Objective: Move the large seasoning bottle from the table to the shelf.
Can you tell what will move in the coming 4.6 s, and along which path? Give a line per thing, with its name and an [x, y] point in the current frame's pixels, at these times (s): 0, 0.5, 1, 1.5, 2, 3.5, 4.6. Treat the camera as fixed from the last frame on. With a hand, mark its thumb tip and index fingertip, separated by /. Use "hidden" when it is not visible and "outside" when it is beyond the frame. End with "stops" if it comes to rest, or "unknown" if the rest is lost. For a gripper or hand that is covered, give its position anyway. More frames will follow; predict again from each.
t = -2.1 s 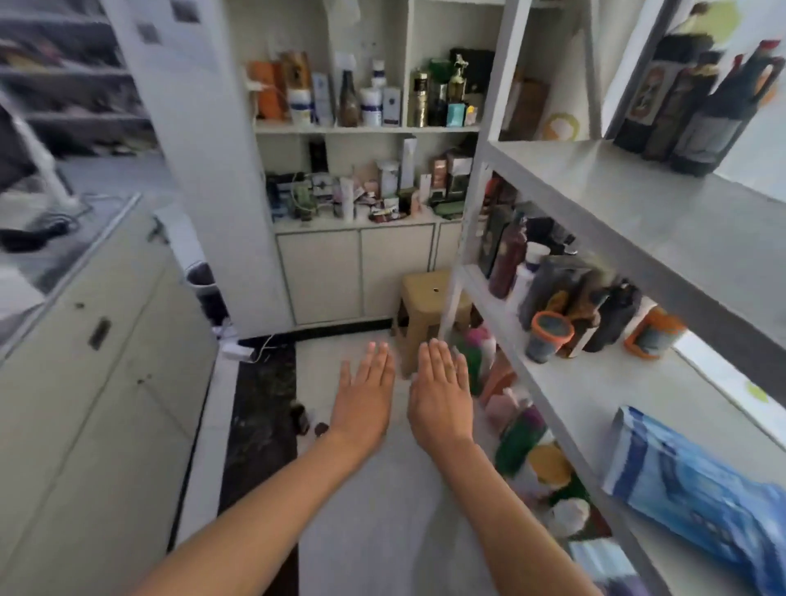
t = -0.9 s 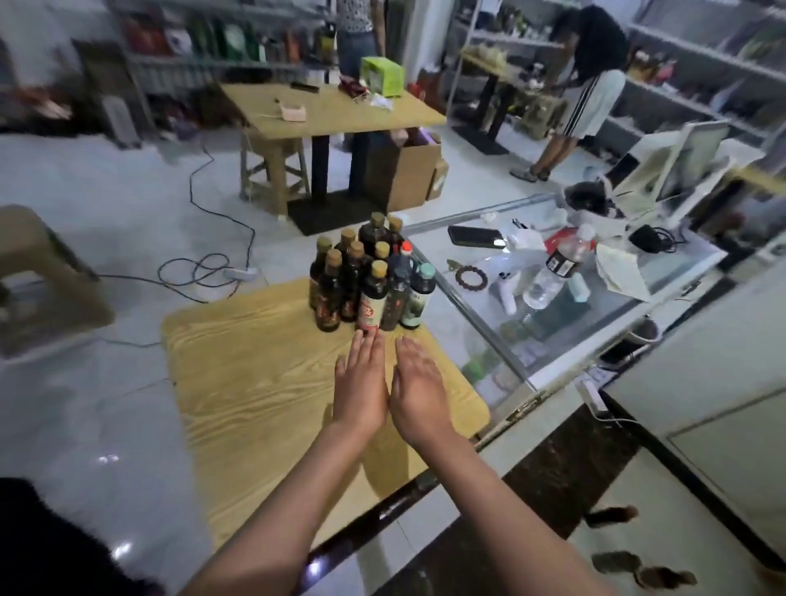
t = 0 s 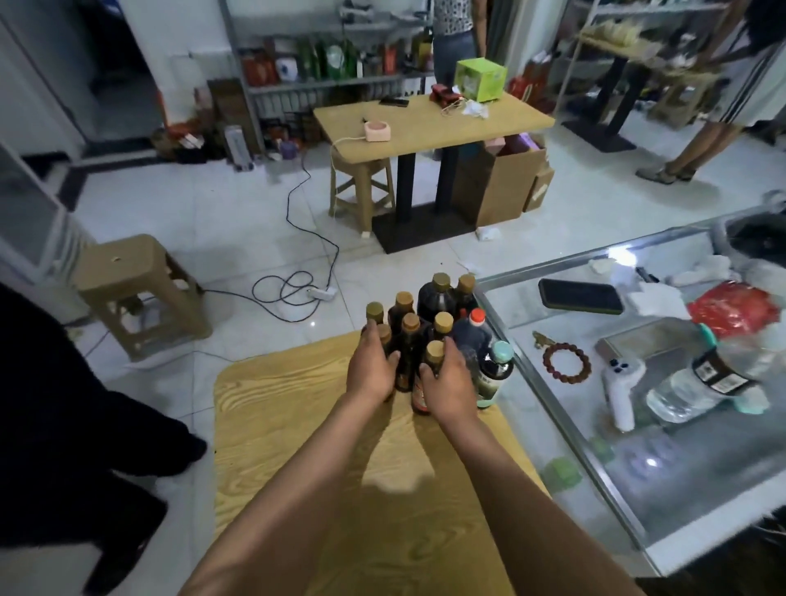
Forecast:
amber sesame oil bottle with red label: [386, 348] [379, 385] [379, 414] [385, 503] [555, 595] hidden hidden
soy sauce bottle with white and red label: [426, 377] [409, 383] [408, 409] [422, 522] outside hidden hidden
left hand: [396, 351]/[373, 320] [395, 352]/[382, 349] [392, 384]/[383, 400] [407, 496]/[385, 520] outside unknown
right hand: [423, 365]/[445, 337] [402, 371]/[405, 367] [399, 401]/[406, 390] [415, 526]/[431, 503] outside unknown

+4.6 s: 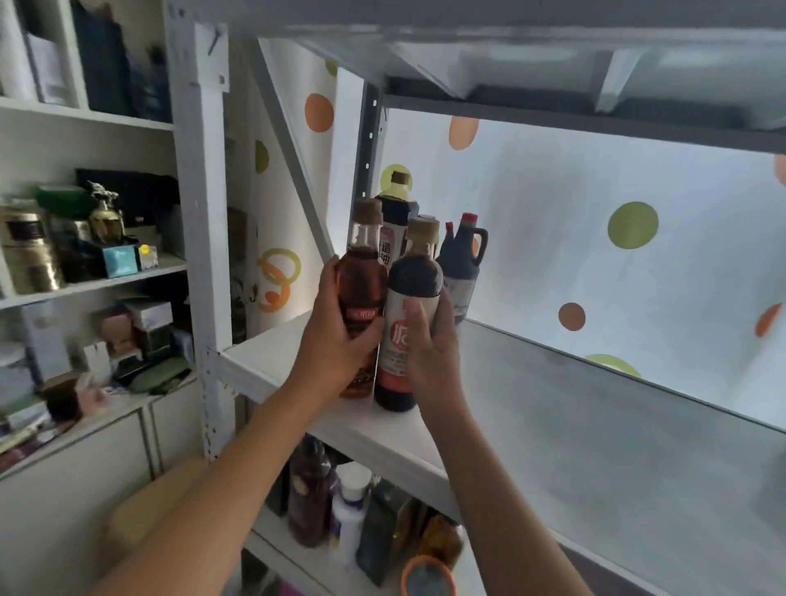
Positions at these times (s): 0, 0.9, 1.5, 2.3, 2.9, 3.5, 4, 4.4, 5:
amber sesame oil bottle with red label: [360, 301] [365, 288] [362, 254] [359, 244] [356, 245] [367, 256] [367, 256] [367, 256] hidden
soy sauce bottle with white and red label: [407, 317] [406, 303] [393, 269] [390, 257] [386, 258] [395, 261] [395, 261] [395, 261] hidden
left hand: [390, 317]/[360, 266] [381, 358]/[346, 307] [371, 309]/[350, 285] [362, 296]/[344, 271] [358, 302]/[336, 279] [384, 384]/[376, 372] outside/[399, 558] unknown
right hand: [407, 297]/[419, 277] [383, 362]/[399, 337] [380, 310]/[395, 304] [376, 290]/[394, 296] [388, 323]/[395, 310] [404, 397]/[410, 373] outside/[457, 537] unknown

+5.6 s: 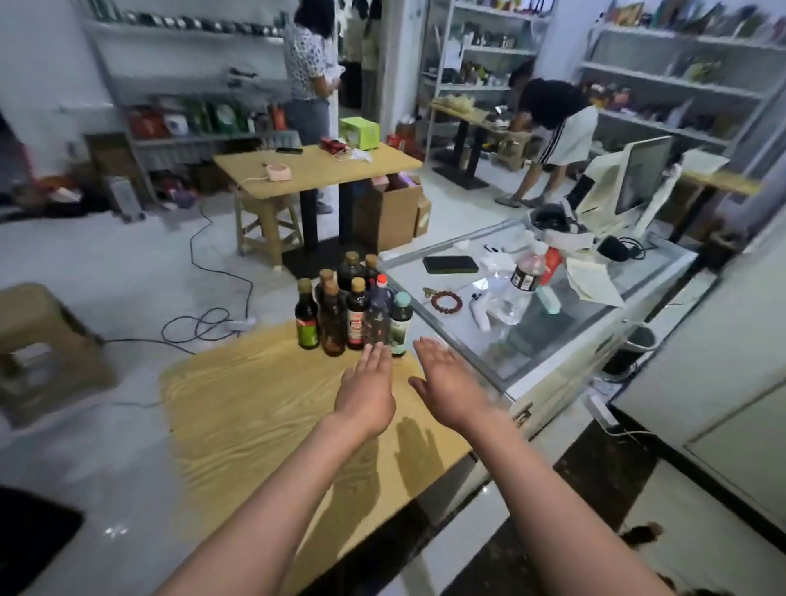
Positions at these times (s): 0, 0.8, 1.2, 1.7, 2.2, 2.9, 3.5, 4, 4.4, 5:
dark vinegar bottle with green label: [307, 316] [307, 316] [308, 319] [302, 349] [313, 367] [433, 389] outside outside outside hidden
amber sesame oil bottle with red label: [333, 320] [333, 320] [330, 321] [328, 339] [346, 346] [483, 392] outside outside outside hidden
left hand: [373, 383]/[383, 337] [311, 293]/[288, 285] [315, 303]/[309, 289] [310, 319]/[290, 320] [318, 327]/[299, 328] [458, 340]/[439, 333] outside outside outside unknown
right hand: [409, 373]/[415, 334] [336, 279]/[334, 275] [328, 295]/[328, 287] [323, 311]/[332, 295] [336, 317]/[340, 293] [491, 353]/[501, 310] outside outside unknown

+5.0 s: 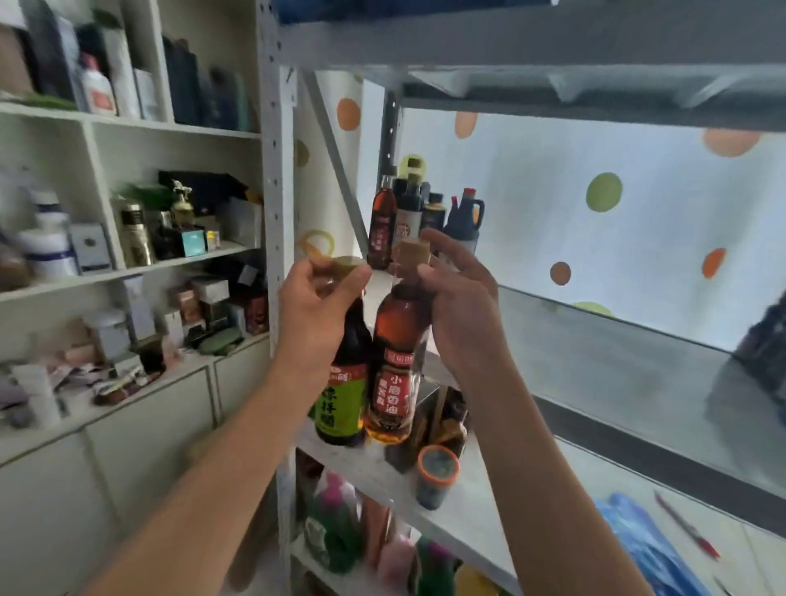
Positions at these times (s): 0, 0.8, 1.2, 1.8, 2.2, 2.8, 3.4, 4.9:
dark vinegar bottle with green label: [343, 362] [436, 253] [429, 247] [417, 251] [424, 237] [427, 228] [428, 228] [474, 255]
amber sesame oil bottle with red label: [398, 348] [465, 254] [456, 254] [452, 253] [453, 240] [451, 231] [452, 230] [496, 255]
left hand: [367, 266]/[348, 263] [445, 194]/[431, 194] [441, 259]/[418, 224] [426, 306]/[405, 280] [433, 289]/[416, 263] [432, 272]/[414, 257] [431, 271]/[413, 261] [387, 435]/[367, 391]
right hand: [418, 276]/[418, 237] [474, 204]/[477, 185] [464, 231]/[465, 224] [439, 304]/[452, 275] [438, 284]/[452, 271] [436, 271]/[452, 263] [442, 275]/[457, 261] [397, 407]/[387, 373]

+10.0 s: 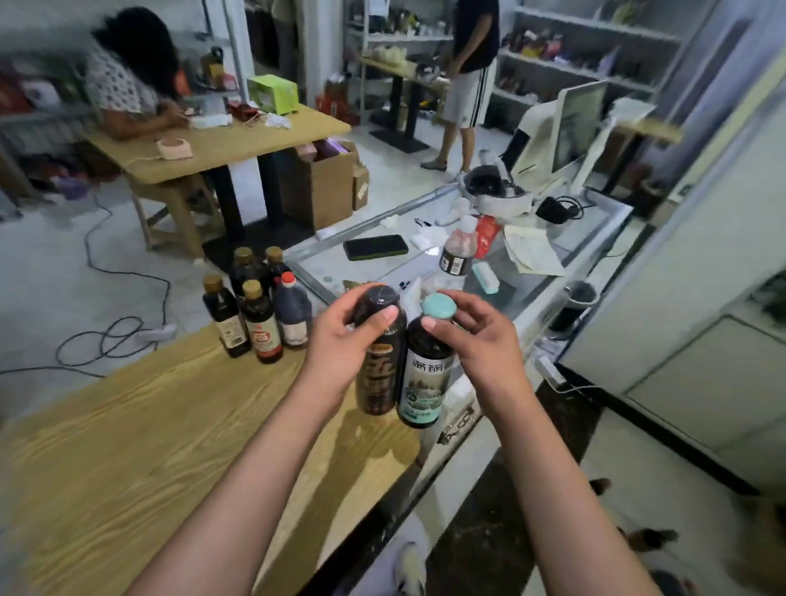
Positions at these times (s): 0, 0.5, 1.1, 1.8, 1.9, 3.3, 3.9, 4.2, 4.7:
dark bottle with orange lettering: [379, 353] [735, 421] outside hidden hidden hidden hidden hidden hidden
sauce bottle with teal cap: [426, 362] outside hidden hidden hidden hidden hidden hidden hidden
left hand: [394, 310]/[390, 284] outside unknown
right hand: [425, 325]/[435, 296] outside unknown

